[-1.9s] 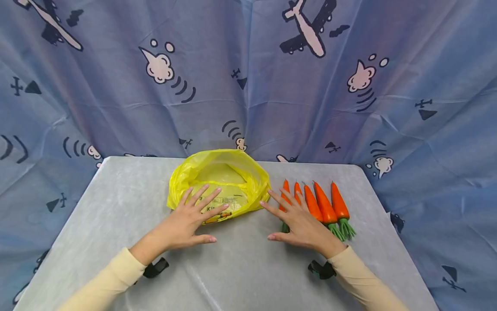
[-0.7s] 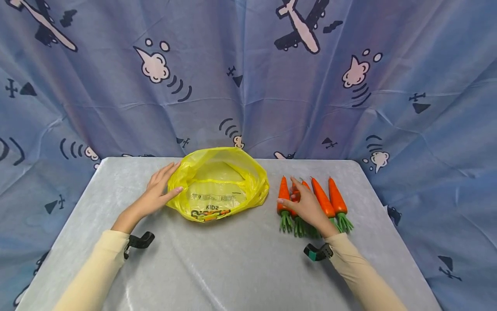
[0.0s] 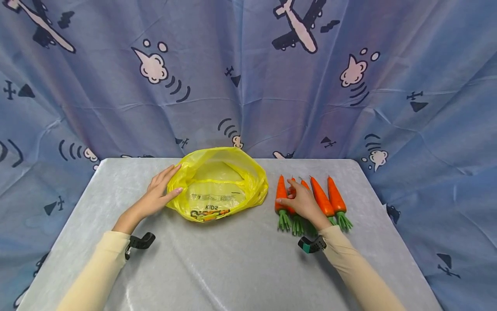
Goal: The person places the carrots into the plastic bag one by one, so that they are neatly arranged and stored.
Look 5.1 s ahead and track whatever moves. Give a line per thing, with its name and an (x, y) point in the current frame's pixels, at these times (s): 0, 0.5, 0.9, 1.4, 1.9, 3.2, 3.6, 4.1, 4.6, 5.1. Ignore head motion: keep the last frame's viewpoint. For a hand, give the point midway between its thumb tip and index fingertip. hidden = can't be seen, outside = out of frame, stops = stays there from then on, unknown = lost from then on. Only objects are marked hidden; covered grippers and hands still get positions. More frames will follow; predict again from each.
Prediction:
orange toy carrot with green leaves: (281, 198) (281, 197) (278, 197) (276, 197) (276, 196) (275, 186) (269, 183) (254, 182) (238, 180) (224, 179)
right hand: (291, 189) (289, 190) (287, 191) (284, 193) (283, 193) (283, 182) (276, 179) (262, 178) (246, 178) (232, 176)

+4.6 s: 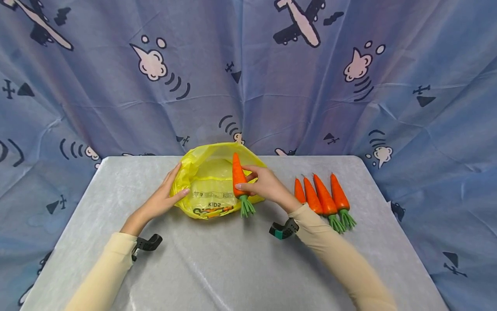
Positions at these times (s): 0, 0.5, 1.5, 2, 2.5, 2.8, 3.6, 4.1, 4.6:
orange toy carrot with green leaves: (239, 179) (225, 178) (205, 182) (202, 183) (200, 181) (202, 182) (207, 187) (203, 188) (201, 188)
right hand: (247, 176) (233, 174) (214, 177) (211, 178) (210, 180) (210, 183) (215, 184) (210, 186) (209, 186)

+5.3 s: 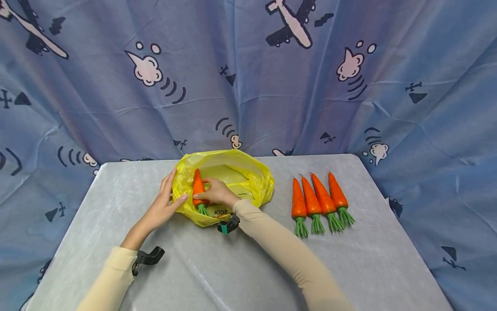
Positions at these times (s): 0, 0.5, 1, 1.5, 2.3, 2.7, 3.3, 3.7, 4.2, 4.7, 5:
right hand: (206, 189) (207, 189) (207, 190) (210, 187) (234, 180) (264, 180) (301, 187) (310, 192) (312, 195) (310, 197) (310, 199)

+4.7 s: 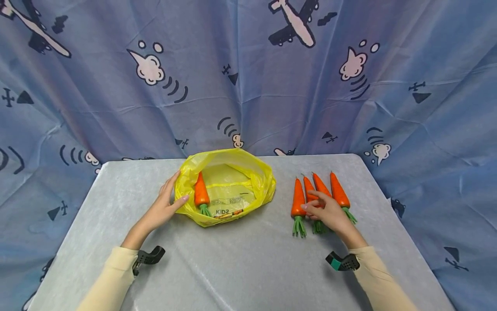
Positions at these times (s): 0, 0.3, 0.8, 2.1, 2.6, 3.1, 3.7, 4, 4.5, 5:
orange toy carrot with green leaves: (298, 202) (298, 202) (296, 202) (293, 202) (292, 202) (290, 201) (289, 201) (289, 201) (290, 195) (290, 191)
right hand: (312, 197) (312, 199) (309, 198) (305, 200) (303, 200) (299, 200) (297, 200) (297, 200) (298, 195) (299, 190)

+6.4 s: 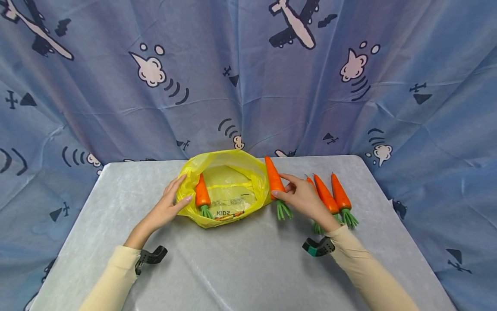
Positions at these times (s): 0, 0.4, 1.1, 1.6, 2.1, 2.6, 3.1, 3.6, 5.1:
orange toy carrot with green leaves: (276, 184) (269, 183) (254, 186) (242, 185) (232, 184) (224, 186) (219, 188) (217, 189) (214, 190)
right hand: (284, 183) (276, 182) (262, 186) (250, 185) (239, 183) (231, 184) (227, 187) (226, 189) (223, 191)

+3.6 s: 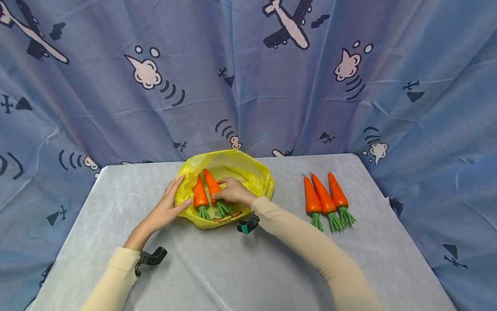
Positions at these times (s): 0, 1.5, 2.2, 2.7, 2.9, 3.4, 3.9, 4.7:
right hand: (223, 189) (220, 191) (222, 189) (228, 183) (235, 180) (260, 179) (291, 188) (317, 190)

